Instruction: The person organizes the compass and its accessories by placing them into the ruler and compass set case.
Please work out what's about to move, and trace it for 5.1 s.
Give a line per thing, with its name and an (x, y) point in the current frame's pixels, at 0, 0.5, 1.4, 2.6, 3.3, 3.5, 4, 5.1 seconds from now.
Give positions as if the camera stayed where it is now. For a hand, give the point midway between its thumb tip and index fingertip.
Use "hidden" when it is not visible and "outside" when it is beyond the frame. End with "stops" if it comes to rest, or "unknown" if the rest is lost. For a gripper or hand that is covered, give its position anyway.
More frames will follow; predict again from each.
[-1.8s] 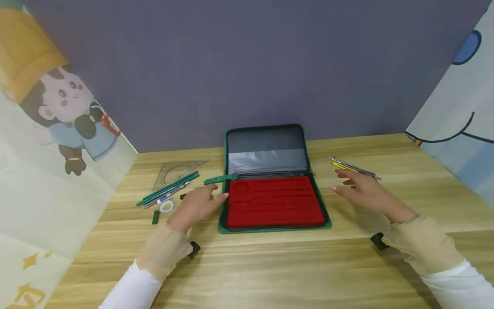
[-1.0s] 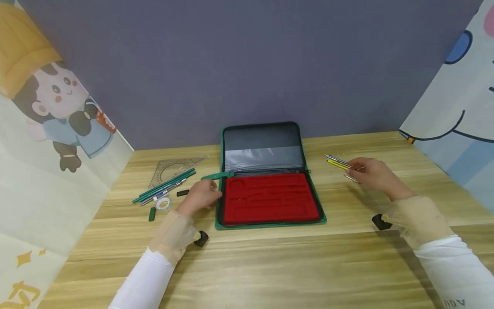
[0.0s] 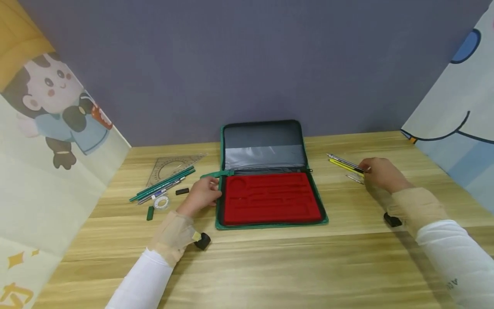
yellow utility knife: (347, 167) (346, 167) (346, 169) (324, 166) (300, 168) (295, 170) (286, 174) (278, 178)
right hand: (367, 172) (366, 173) (362, 173) (336, 171) (313, 170) (308, 172) (298, 175) (290, 177)

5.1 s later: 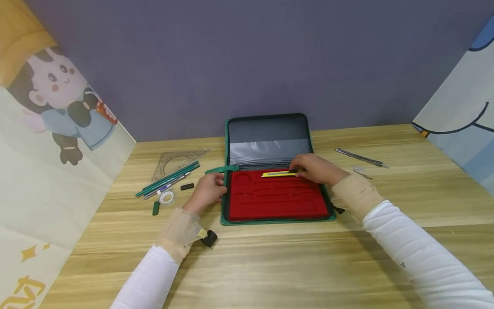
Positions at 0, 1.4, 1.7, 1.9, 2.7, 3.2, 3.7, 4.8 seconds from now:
right hand: (296, 173) (296, 173) (296, 174) (296, 174) (296, 174) (301, 170) (324, 166) (358, 164)

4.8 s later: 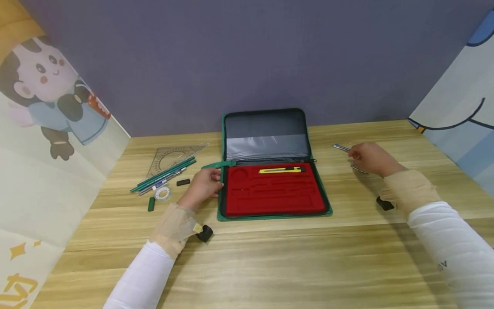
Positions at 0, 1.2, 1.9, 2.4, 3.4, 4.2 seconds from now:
small clear plastic accessory box: (356, 166) hidden (310, 162) (282, 165) (257, 169) (254, 171)
right hand: (355, 160) (352, 160) (313, 162) (284, 167) (256, 170) (252, 169)

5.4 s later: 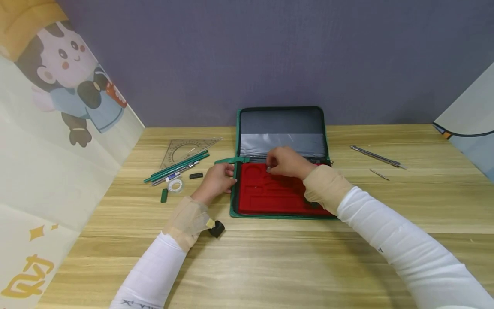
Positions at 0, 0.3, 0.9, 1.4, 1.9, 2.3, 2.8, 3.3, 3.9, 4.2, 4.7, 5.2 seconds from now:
small thin metal rod: (380, 174) (380, 174) (380, 174) (380, 174) (380, 174) (380, 174) (380, 174) (380, 174) (379, 174) (378, 176) (370, 177) (351, 177)

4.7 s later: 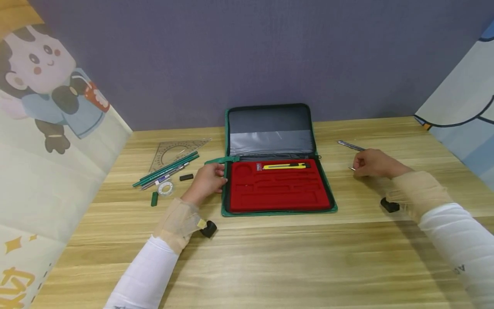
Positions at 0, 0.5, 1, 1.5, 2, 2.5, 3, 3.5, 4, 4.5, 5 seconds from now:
small thin metal rod: (356, 170) (338, 170) (315, 177) (305, 185) stops
right hand: (360, 172) (343, 171) (324, 178) (314, 186) (312, 188) (312, 183) (335, 167) (359, 159) (369, 153) stops

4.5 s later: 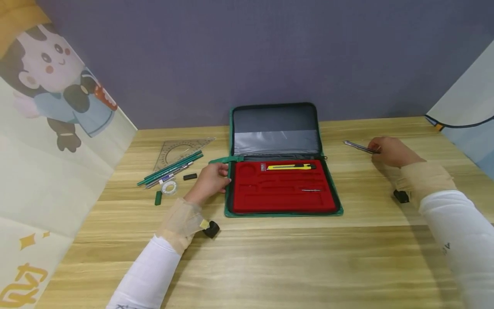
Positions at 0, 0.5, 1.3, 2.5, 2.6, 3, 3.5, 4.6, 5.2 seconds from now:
silver drawing compass: (368, 150) (368, 152) (356, 162) (345, 163) (341, 164) (325, 167) (307, 169) (288, 176) (288, 177)
right hand: (377, 154) (374, 155) (360, 163) (351, 163) (348, 164) (333, 165) (315, 167) (293, 175) (293, 175)

